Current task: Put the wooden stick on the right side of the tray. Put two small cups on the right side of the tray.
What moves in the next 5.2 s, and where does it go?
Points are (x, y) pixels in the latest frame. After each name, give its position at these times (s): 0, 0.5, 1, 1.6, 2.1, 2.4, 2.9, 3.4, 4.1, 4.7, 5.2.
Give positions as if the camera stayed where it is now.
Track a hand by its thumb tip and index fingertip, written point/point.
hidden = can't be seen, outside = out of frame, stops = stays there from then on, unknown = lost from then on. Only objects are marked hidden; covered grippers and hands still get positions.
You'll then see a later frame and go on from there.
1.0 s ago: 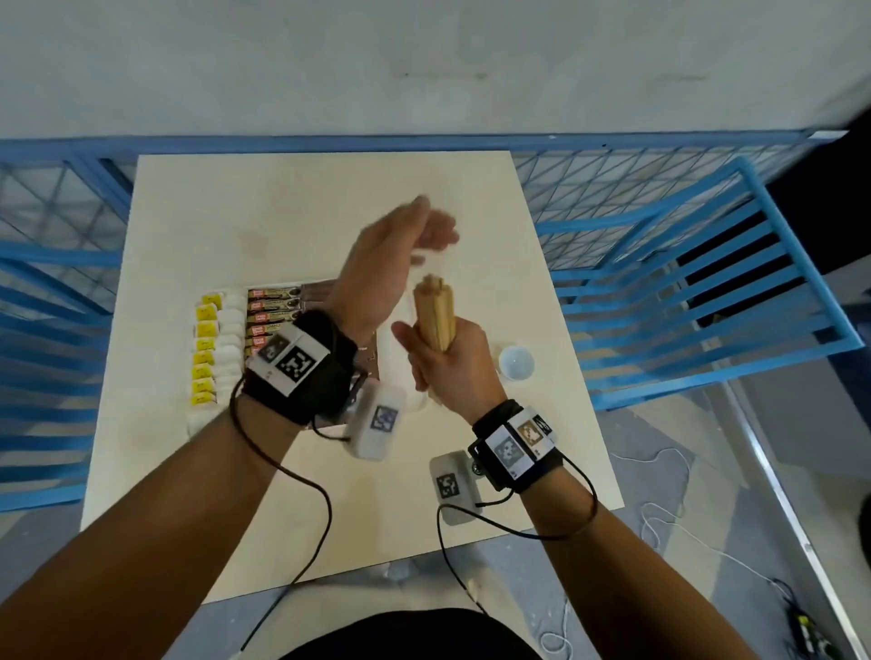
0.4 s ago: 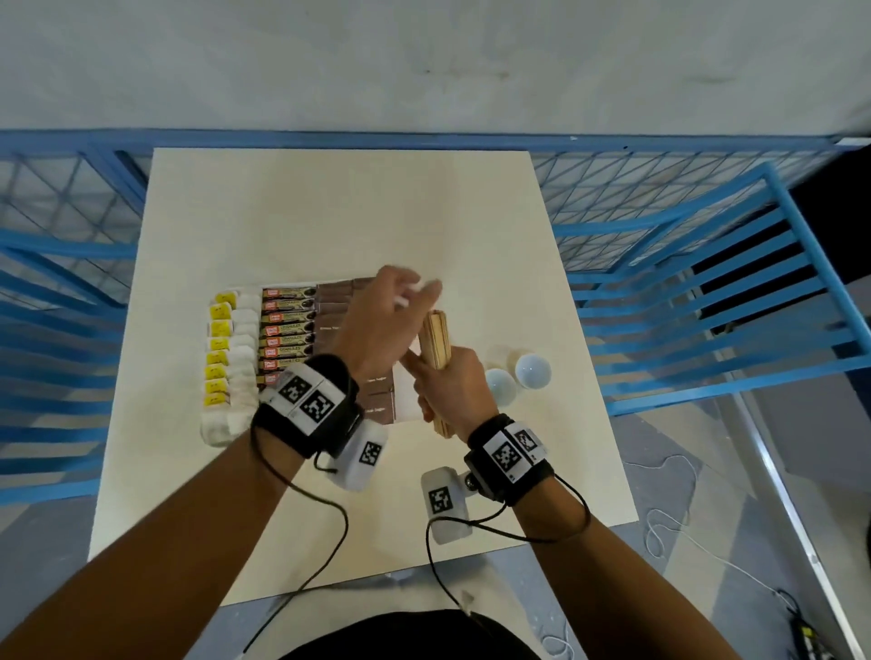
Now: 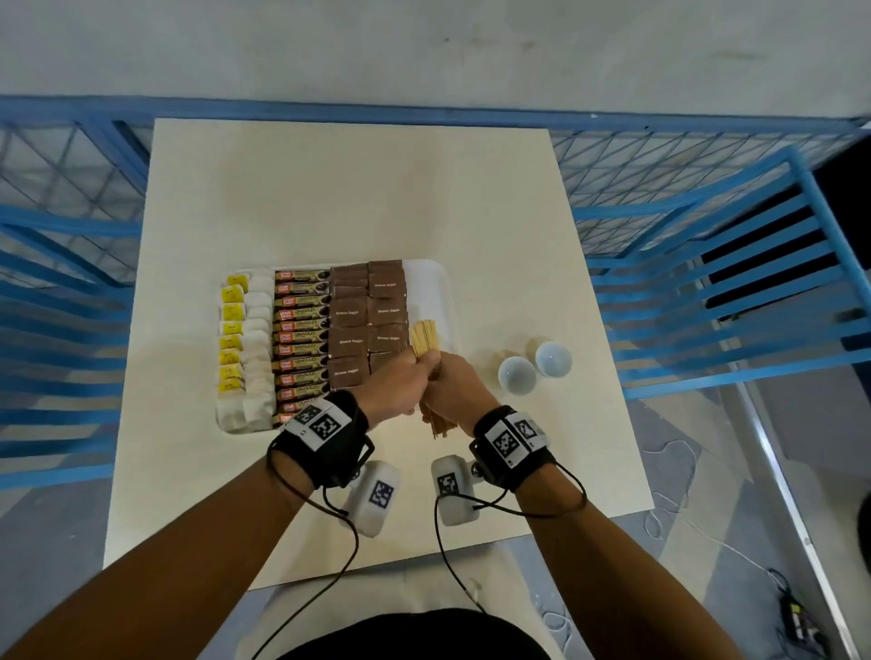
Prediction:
bundle of wooden sticks: (430, 376) (437, 320) (427, 330) (433, 330) (431, 331) (431, 327) (448, 254) stops
white tray of sachets: (335, 343) (335, 343) (335, 343) (335, 343) (335, 343) (335, 343) (338, 342) (345, 321) (365, 265) stops
left hand: (438, 348)/(438, 359) (442, 295)/(435, 303) (420, 321)/(427, 328) (425, 319)/(420, 326) (420, 318)/(419, 315) (412, 322)/(417, 320) (313, 437)/(310, 419) (295, 414)/(303, 408) (319, 339)/(330, 339) (408, 344)/(415, 336) (531, 403)/(518, 351)
right hand: (428, 384)/(418, 397) (428, 320)/(425, 325) (427, 327)/(430, 326) (434, 323)/(444, 330) (456, 322)/(452, 332) (446, 327)/(432, 325) (415, 419)/(417, 406) (426, 392)/(422, 392) (441, 331)/(438, 327) (485, 338)/(475, 334) (554, 386)/(544, 334)

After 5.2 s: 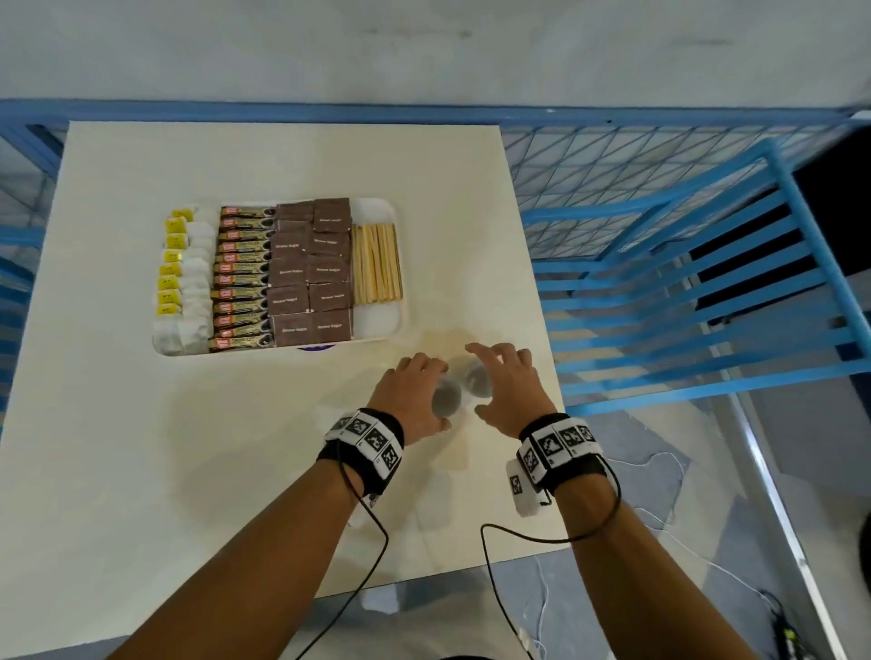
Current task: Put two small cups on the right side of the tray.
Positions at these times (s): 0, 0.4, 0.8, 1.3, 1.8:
small white cup: (445, 396) (416, 345) (362, 310) (365, 292) (395, 286)
small white cup: (478, 380) (466, 309) (428, 241) (419, 227) (419, 227)
left hand: (453, 426)/(444, 367) (434, 367)/(412, 324) (381, 331)/(351, 294) (388, 310)/(351, 276) (408, 313)/(378, 278)
right hand: (482, 406)/(472, 349) (465, 337)/(468, 295) (425, 265)/(434, 228) (423, 249)/(436, 203) (388, 304)/(397, 273)

